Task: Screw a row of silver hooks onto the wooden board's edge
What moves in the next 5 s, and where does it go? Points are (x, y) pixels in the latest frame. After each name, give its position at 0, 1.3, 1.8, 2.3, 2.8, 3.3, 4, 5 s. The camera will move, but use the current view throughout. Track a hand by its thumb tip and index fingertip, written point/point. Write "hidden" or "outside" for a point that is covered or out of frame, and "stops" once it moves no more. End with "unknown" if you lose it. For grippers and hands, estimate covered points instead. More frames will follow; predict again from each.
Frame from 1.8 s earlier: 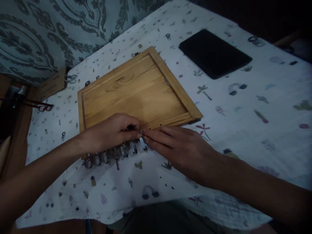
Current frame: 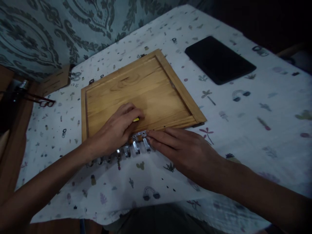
left hand: (135, 121)/(146, 119) (142, 127)/(145, 118) (73, 94)/(70, 91) (77, 90)/(73, 86) (74, 91)/(70, 87) (77, 88)/(74, 85) (124, 130)/(127, 129) (142, 132)/(143, 136)

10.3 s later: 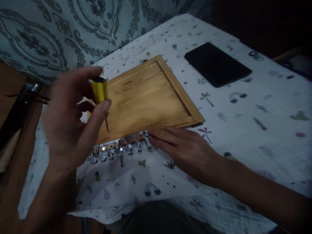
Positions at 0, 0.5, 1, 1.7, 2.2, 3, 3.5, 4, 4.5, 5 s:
yellow and black screwdriver: hidden hidden (119, 131) (119, 131) (118, 130) (115, 129) (122, 127) (123, 122) (111, 124) (114, 123)
right hand: (168, 143)/(150, 139) (167, 144)/(151, 139) (166, 143)/(151, 140) (167, 142)/(150, 140) (166, 143)/(149, 140) (165, 142)/(148, 140) (163, 143)/(146, 141) stops

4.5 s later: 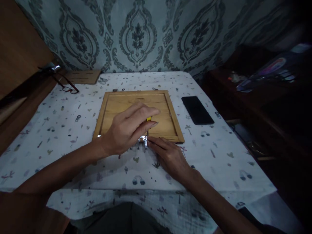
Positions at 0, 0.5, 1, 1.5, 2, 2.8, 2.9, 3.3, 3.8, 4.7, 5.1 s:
left hand: (153, 123)/(160, 115) (154, 124)/(160, 116) (155, 123)/(160, 115) (153, 122)/(159, 112) (150, 120)/(155, 111) (155, 124)/(161, 115) (156, 122)/(161, 114) (156, 123)/(161, 114) (156, 121)/(160, 113) (154, 120)/(163, 109) (155, 118)/(164, 108)

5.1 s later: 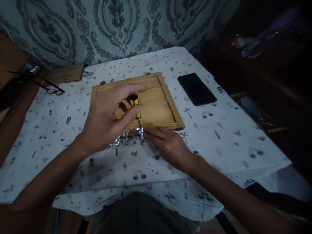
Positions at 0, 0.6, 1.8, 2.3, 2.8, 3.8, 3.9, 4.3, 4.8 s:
small metal screw: (141, 129) (141, 129) (142, 129) (144, 128) (147, 128) stops
left hand: (141, 107)/(150, 92) (145, 109)/(147, 98) (143, 111)/(148, 96) (136, 115)/(142, 97) (133, 112)/(142, 93) (134, 115)/(145, 96) (134, 115)/(145, 96) (136, 115)/(147, 96) (140, 113)/(149, 95)

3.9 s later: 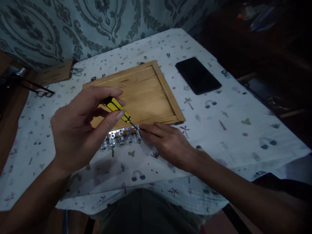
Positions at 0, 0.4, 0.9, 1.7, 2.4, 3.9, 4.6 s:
small metal screw: (137, 128) (137, 129) (135, 128) (129, 127) (124, 127) (130, 127) (132, 127)
left hand: (120, 115)/(127, 89) (121, 114)/(130, 90) (125, 111)/(132, 88) (129, 117)/(131, 93) (124, 110)/(131, 88) (127, 109)/(134, 91) (133, 112)/(138, 93)

